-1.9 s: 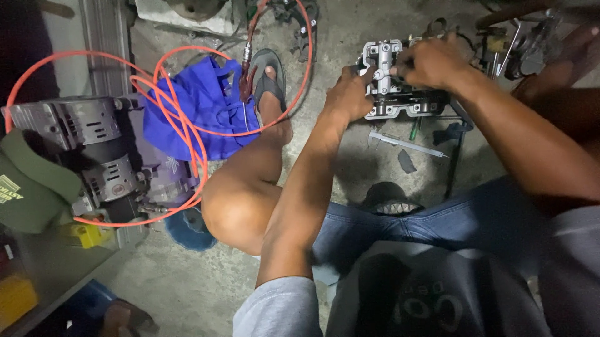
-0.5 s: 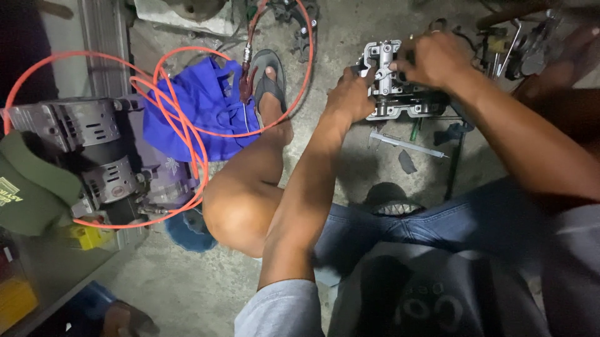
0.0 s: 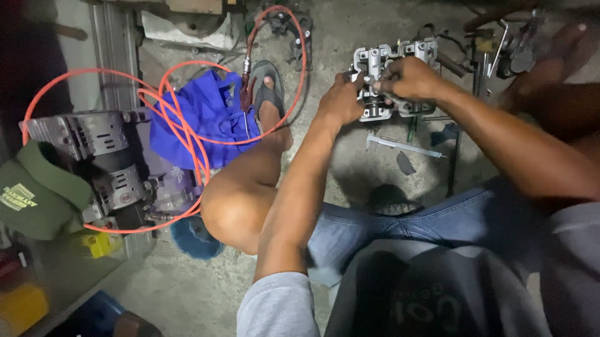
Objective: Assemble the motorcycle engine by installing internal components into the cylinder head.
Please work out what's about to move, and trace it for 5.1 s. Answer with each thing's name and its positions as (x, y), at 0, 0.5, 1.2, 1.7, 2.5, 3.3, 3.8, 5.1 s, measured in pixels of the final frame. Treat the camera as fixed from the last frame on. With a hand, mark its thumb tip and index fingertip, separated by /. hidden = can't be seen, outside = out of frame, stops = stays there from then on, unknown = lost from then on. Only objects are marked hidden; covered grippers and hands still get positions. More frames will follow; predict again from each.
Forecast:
silver combination wrench: (385, 95) (388, 67) (385, 96) (386, 67) (386, 71) (387, 64) (384, 68) (384, 71)
right hand: (373, 86)/(383, 85) (390, 66)/(386, 63) (378, 87)/(377, 86) (389, 69)/(383, 59) (391, 74)/(386, 61) (385, 63)/(382, 51) (383, 70)/(379, 60) (378, 69)/(409, 79)

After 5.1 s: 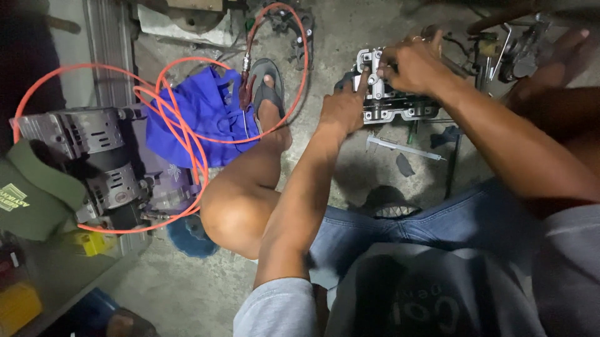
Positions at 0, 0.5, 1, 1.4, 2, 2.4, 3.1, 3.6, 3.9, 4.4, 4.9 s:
silver combination wrench: (387, 75) (389, 94) (388, 75) (388, 92) (386, 72) (386, 74) (393, 75) (388, 75) (392, 92) (390, 71) (391, 92)
right hand: (381, 73)/(412, 84) (377, 83)/(381, 87) (384, 76)/(389, 70) (377, 89)/(389, 89) (386, 71)/(400, 76) (385, 75)/(386, 68) (389, 72)/(388, 67) (395, 73)/(409, 83) (388, 92)/(388, 79) (385, 71)/(385, 67) (388, 87)/(392, 85)

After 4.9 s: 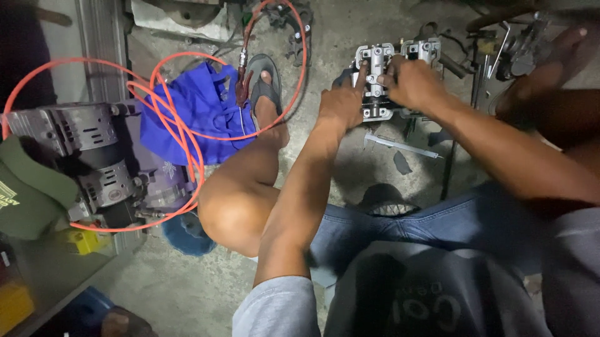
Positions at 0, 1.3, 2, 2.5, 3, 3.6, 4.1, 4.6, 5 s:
silver combination wrench: (389, 88) (392, 72) (388, 76) (392, 69) (387, 75) (390, 70) (389, 79) (392, 64) (387, 71)
right hand: (386, 83)/(390, 81) (387, 71)/(389, 74) (388, 73)/(392, 71) (389, 71)/(391, 70) (387, 78)/(395, 76) (394, 73)/(410, 83) (388, 79)/(390, 79) (392, 65)/(410, 78) (385, 68)/(389, 60)

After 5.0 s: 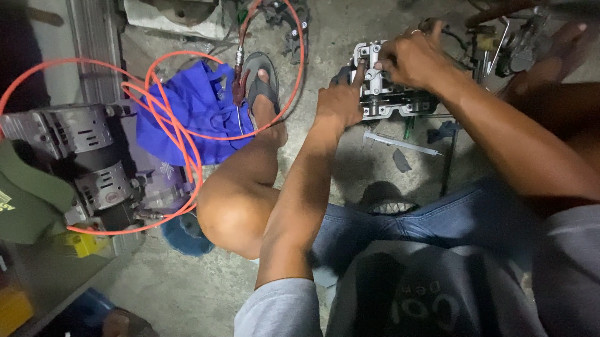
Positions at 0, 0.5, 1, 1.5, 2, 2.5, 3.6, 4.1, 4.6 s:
silver combination wrench: (384, 68) (388, 94) (390, 66) (386, 70) (387, 73) (389, 76) (390, 74) (392, 75) (389, 79)
left hand: (361, 112)/(362, 62) (359, 110)/(362, 61) (360, 108)/(363, 62) (360, 101)/(363, 56) (364, 94)/(362, 88) (360, 84)/(363, 77) (362, 83)/(367, 76) (368, 84)/(366, 80) (366, 88)/(368, 79)
right hand: (382, 66)/(386, 57) (373, 78)/(383, 84) (392, 72)/(384, 60) (386, 84)/(395, 84) (390, 88)/(396, 87) (386, 71)/(385, 68) (385, 74)/(386, 75) (393, 77)/(392, 74) (385, 80)/(387, 77)

